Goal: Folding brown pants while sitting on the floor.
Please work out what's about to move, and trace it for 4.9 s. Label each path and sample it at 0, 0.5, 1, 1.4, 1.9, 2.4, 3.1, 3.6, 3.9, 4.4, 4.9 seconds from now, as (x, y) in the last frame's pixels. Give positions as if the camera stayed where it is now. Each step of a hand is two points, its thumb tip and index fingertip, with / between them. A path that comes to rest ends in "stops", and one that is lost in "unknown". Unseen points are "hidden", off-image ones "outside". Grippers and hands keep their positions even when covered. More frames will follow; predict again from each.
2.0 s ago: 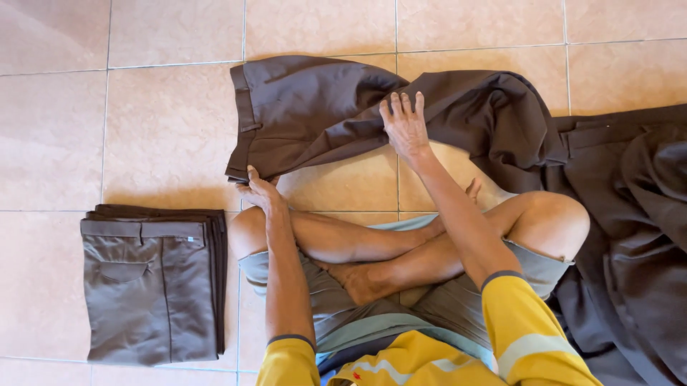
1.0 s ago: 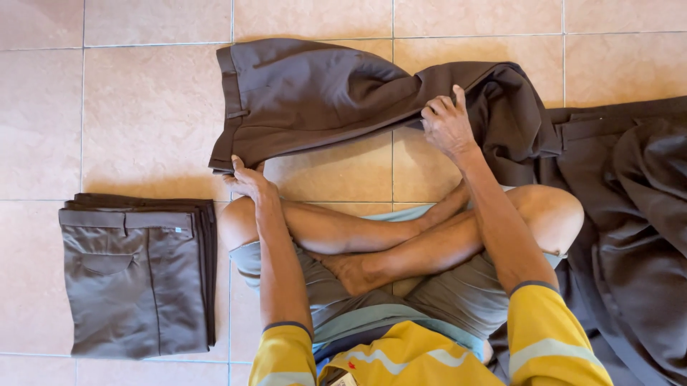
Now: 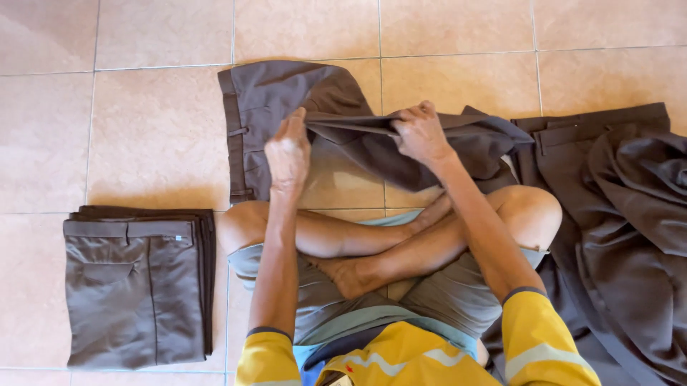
brown pants: (360, 127) (335, 148) (343, 88) (334, 132) (319, 132) (318, 131) (315, 132) (319, 132) (317, 132) (317, 135) (321, 139)
left hand: (298, 123)/(307, 110) (221, 119)/(225, 108) (201, 146)/(201, 130) (269, 170)/(267, 165) (296, 185)/(286, 167) (298, 179)/(280, 159) (310, 177)/(301, 163) (279, 163)/(265, 150) (271, 158)/(270, 154) (267, 165)/(262, 159) (318, 162)/(303, 148)
right hand: (393, 133)/(397, 128) (444, 119)/(440, 117) (482, 120)/(477, 121) (414, 181)/(419, 174) (455, 147)/(463, 147) (454, 152)/(457, 154) (454, 149)/(458, 149) (458, 141)/(461, 148) (458, 149)/(459, 151) (456, 153)/(461, 156) (466, 151)/(468, 152)

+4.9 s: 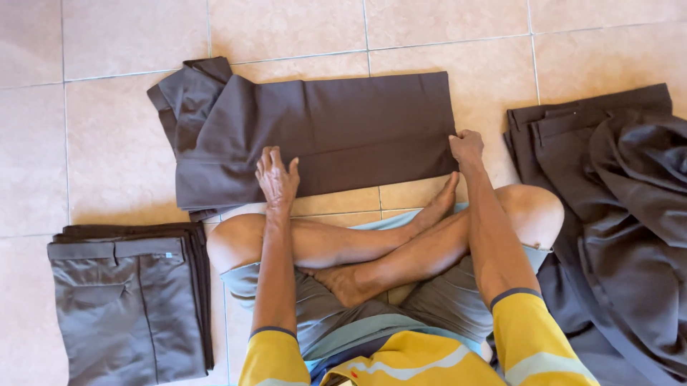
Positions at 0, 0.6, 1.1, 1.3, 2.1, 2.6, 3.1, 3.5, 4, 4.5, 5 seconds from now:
brown pants: (298, 137) (295, 132) (297, 134) (287, 136) (305, 128) (305, 127) (269, 131) (275, 130) (304, 123) stops
left hand: (297, 162)/(279, 149) (307, 178)/(279, 149) (314, 175)/(291, 146) (321, 180)/(300, 150) (321, 181)/(308, 152) (318, 174)/(307, 151) (313, 183)/(307, 154) (313, 182)/(307, 154) (322, 167)/(312, 156) (323, 169)/(314, 163) (319, 172)/(308, 153)
right hand: (450, 138)/(453, 138) (446, 134)/(453, 136) (452, 132)/(455, 134) (422, 125)/(421, 122) (463, 129)/(481, 121) (451, 132)/(456, 126) (366, 139)/(355, 126) (401, 131)/(406, 132) (384, 142)/(413, 134) (366, 140)/(357, 126) (451, 122)/(470, 123)

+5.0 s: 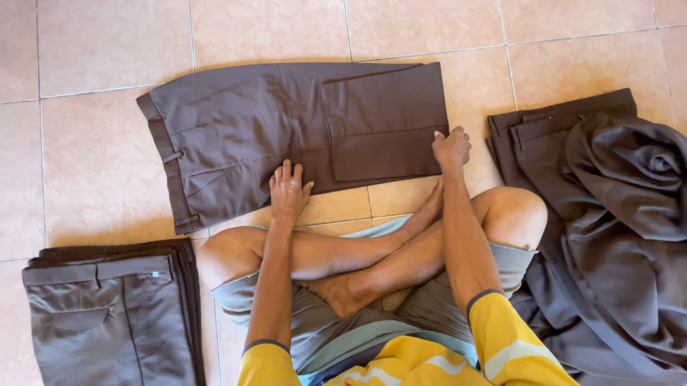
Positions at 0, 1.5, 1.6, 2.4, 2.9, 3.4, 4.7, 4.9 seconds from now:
brown pants: (292, 134) (297, 142) (296, 144) (296, 138) (303, 139) (315, 146) (315, 141) (317, 138)
left hand: (311, 186)/(299, 167) (322, 175)/(314, 173) (322, 174)/(313, 174) (320, 177)/(315, 181) (326, 184)/(323, 168) (360, 191)/(366, 190) (274, 171)/(259, 176) (272, 173)/(263, 177)
right hand: (437, 134)/(454, 134) (429, 137)/(443, 140) (431, 134)/(444, 139) (437, 134)/(444, 135) (445, 125)/(451, 123) (394, 93)/(395, 86) (392, 153)/(394, 162) (388, 153)/(392, 162)

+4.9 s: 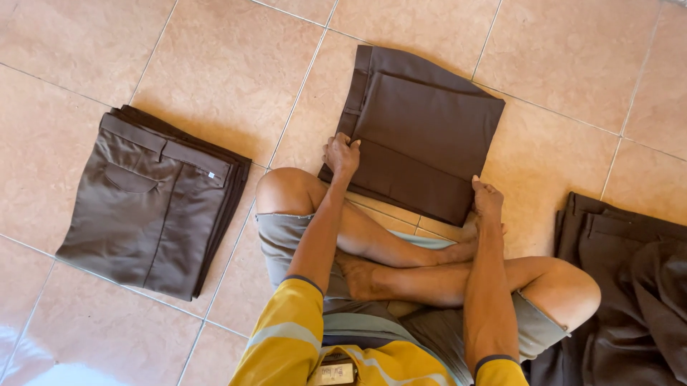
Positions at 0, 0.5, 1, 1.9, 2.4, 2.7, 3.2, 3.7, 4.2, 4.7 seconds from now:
brown pants: (415, 132) (414, 131) (417, 132) (407, 126) (433, 128) (427, 134) (436, 125) (440, 133) (438, 148) (423, 138)
left hand: (359, 143)/(349, 143) (345, 141)/(338, 141) (350, 139)/(326, 135) (376, 92)/(369, 82) (432, 187)/(440, 183) (414, 207)/(416, 193) (392, 183)/(392, 173) (352, 152)/(343, 147) (376, 183)/(372, 185) (344, 121)/(339, 128)
right hand: (473, 177)/(472, 187) (461, 176)/(473, 186) (461, 177)/(474, 187) (459, 180)/(466, 192) (465, 187)/(467, 193) (453, 182)/(443, 206) (465, 181)/(472, 189) (441, 188)/(461, 177) (414, 197)/(424, 182) (387, 228)/(382, 212)

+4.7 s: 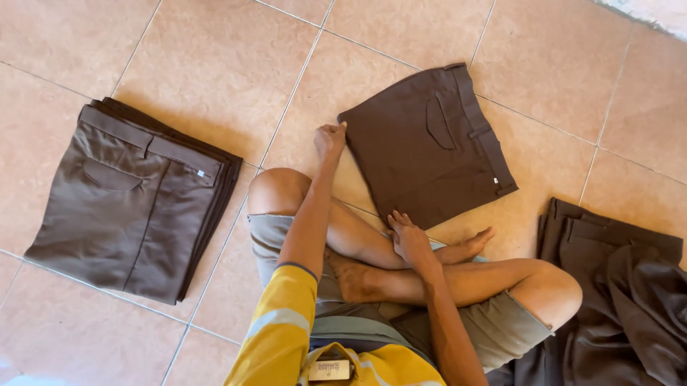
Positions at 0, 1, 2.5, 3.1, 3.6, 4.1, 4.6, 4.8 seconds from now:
brown pants: (427, 145) (429, 146) (402, 127) (398, 134) (415, 138) stops
left hand: (347, 125)/(341, 132) (364, 145)/(340, 142) (392, 168)/(368, 132) (391, 170)/(367, 133) (391, 152)/(363, 123) (396, 156)/(365, 124) (389, 153)/(360, 119) (357, 139)/(329, 118)
right hand: (392, 234)/(387, 217) (394, 235)/(388, 222) (416, 168)/(438, 147) (436, 176)/(452, 179) (462, 176)/(469, 186) (429, 166)/(455, 150) (443, 163)/(471, 153) (449, 168)/(481, 171)

